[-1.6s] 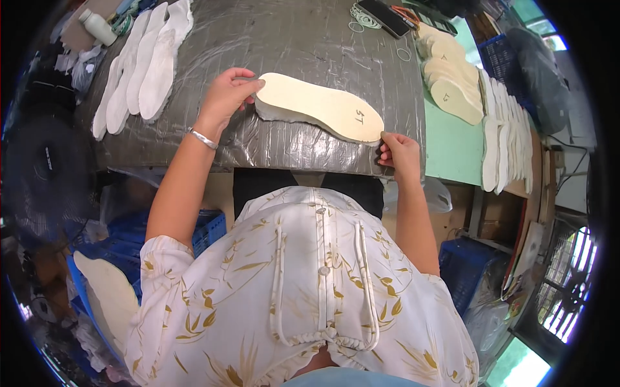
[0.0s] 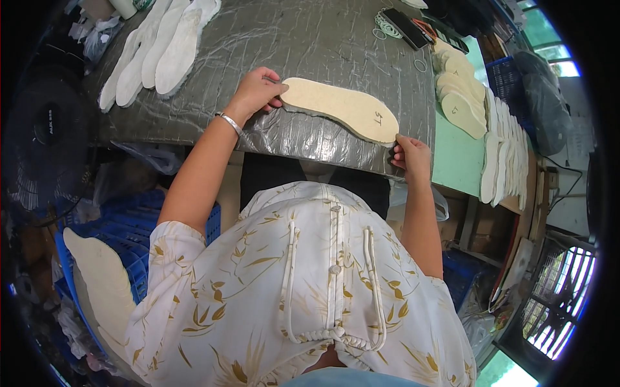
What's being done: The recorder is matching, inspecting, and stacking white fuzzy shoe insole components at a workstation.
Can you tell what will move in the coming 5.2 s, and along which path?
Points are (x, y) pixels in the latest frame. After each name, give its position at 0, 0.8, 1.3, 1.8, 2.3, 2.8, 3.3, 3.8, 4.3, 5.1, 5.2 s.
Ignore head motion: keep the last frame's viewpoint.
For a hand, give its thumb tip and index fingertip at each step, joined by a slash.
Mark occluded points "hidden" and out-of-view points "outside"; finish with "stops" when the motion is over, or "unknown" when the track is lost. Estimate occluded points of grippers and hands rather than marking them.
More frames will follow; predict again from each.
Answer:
cream 5T insole with white fuzzy layer: (341, 106) (342, 106) (341, 107) (343, 107) (340, 116) (326, 104) (320, 103) (339, 107) (350, 109) (358, 112) (362, 114)
right hand: (399, 137)/(396, 142) (399, 138)/(397, 142) (398, 139)/(395, 144) (397, 142)/(394, 144) (395, 151)/(397, 147) (333, 118)/(334, 99) (335, 109)/(334, 105) (351, 116)/(352, 109) (359, 117)/(361, 110) (374, 123)/(378, 110) (375, 126)/(377, 114)

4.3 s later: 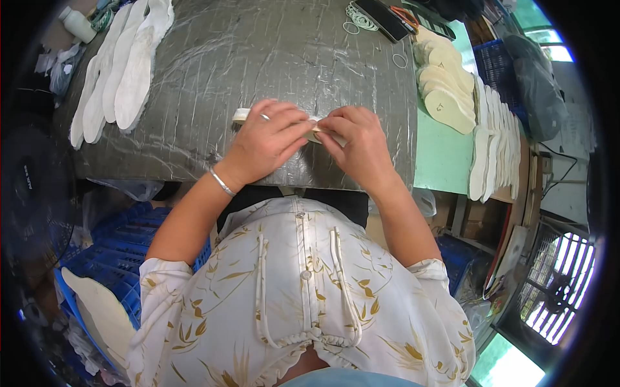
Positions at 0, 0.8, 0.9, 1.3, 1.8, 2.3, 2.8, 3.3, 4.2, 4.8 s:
cream 5T insole with white fuzzy layer: (313, 128) (322, 131) (327, 133) (333, 133) (346, 133) (348, 136) (348, 138) (341, 136) (334, 139) (368, 122)
left hand: (302, 140)/(312, 123) (306, 137)/(315, 124) (314, 143)/(323, 126) (320, 138)/(324, 131) (331, 144)/(352, 125) (335, 141)/(348, 132) (332, 139)/(343, 134) (329, 143)/(337, 135) (323, 143)/(334, 137) (336, 115)/(340, 103)
right hand: (323, 136)/(325, 128) (341, 141)/(345, 127) (343, 144)/(344, 132) (344, 149)/(355, 138) (356, 151)/(389, 116) (357, 150)/(364, 138) (371, 164)/(382, 153) (367, 165)/(393, 138) (350, 168)/(354, 152) (387, 145)/(401, 122)

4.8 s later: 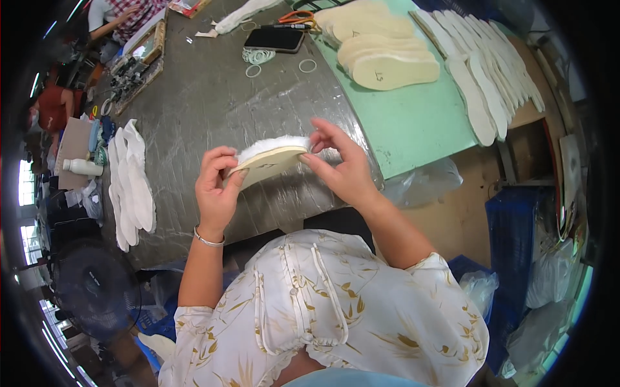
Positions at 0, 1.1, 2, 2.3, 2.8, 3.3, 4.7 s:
cream 5T insole with white fuzzy layer: (270, 161) (259, 157) (260, 168) (242, 162) (242, 160) (238, 155) (404, 91)
left hand: (244, 171)/(238, 162) (226, 141)/(235, 129) (232, 130)/(225, 133) (206, 130)/(209, 136) (200, 135)/(201, 142) (195, 135)/(198, 138) (264, 181)/(252, 159)
right hand: (301, 167)/(303, 138) (261, 137)/(247, 123) (246, 158)/(244, 147) (254, 189)/(250, 164) (253, 187)/(249, 167) (253, 204)/(262, 157) (425, 87)/(414, 81)

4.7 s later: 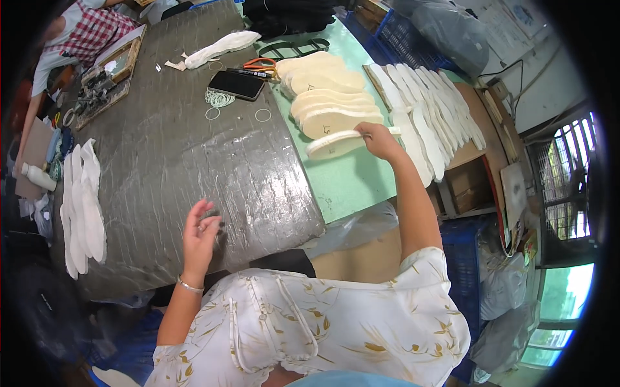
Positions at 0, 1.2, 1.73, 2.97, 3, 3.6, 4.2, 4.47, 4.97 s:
cream 5T insole with white fuzzy layer: (347, 141) (333, 134) stops
white fuzzy insole: (94, 221) (94, 221) (127, 211) (158, 205) (162, 204) (205, 215) (206, 212) (199, 217) (199, 217)
white fuzzy insole: (91, 164) (91, 164) (99, 173) (121, 170) (119, 170) (111, 180) (106, 184) stops
left hand: (214, 223)/(203, 200) (105, 264)/(107, 265) (149, 234)/(152, 231) (118, 196)/(121, 199) (117, 198)/(119, 200) (113, 221)/(110, 217) (159, 232)/(159, 225) (153, 244)/(136, 237) (140, 366)/(127, 371)
right hand: (367, 137)/(357, 132) (209, 238)/(200, 233) (194, 235)/(196, 234) (203, 211)/(208, 216) (209, 208)/(214, 213) (256, 200)/(257, 197) (269, 188)/(275, 197) (280, 185)/(281, 195) (216, 187)/(209, 172)

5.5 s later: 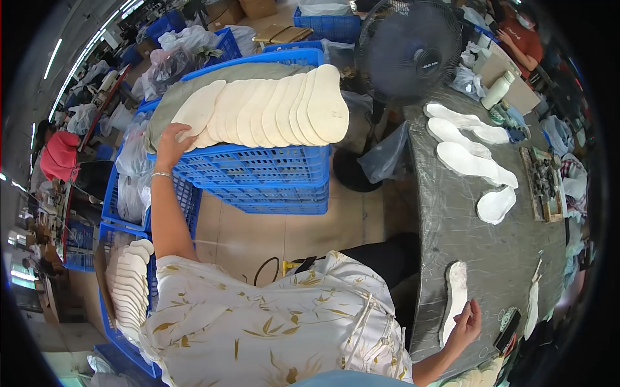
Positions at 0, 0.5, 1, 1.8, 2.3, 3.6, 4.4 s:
flat cream 5T insole: (197, 110) (195, 75) (269, 110) (530, 328) (498, 315) (474, 315) (459, 310)
left hand: (194, 138)/(189, 127) (177, 56)/(173, 57) unknown
right hand: (468, 305)/(472, 299) (465, 305)/(469, 299) (503, 230)/(515, 225) (533, 340)/(534, 342) (500, 364)/(501, 362) (459, 364)/(457, 362) (445, 354)/(442, 350)

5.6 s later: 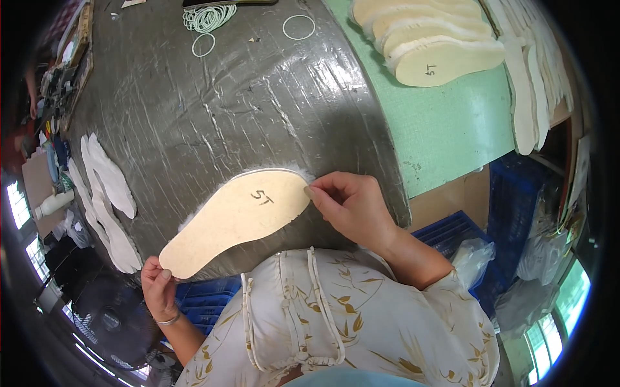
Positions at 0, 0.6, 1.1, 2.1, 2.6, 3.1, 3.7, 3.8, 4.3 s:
flat cream 5T insole: (235, 215) (236, 213) (229, 214) (229, 195) (232, 193) (234, 192) (229, 207) (229, 198) (228, 231)
left hand: (165, 271)/(164, 264) (166, 270)/(164, 263) (169, 265)/(168, 258) (178, 238)/(176, 230) (190, 233)/(187, 225) (192, 231)/(189, 223) (196, 229)/(192, 221) (196, 230)/(192, 221) (193, 239)/(186, 227)
right hand: (313, 193)/(314, 191) (312, 191)/(314, 187) (317, 182)/(316, 172) (309, 148)/(311, 136) (310, 148)/(314, 135) (310, 150)/(315, 136) (272, 190)/(269, 161) (232, 232)/(207, 211) (222, 245)/(188, 232)

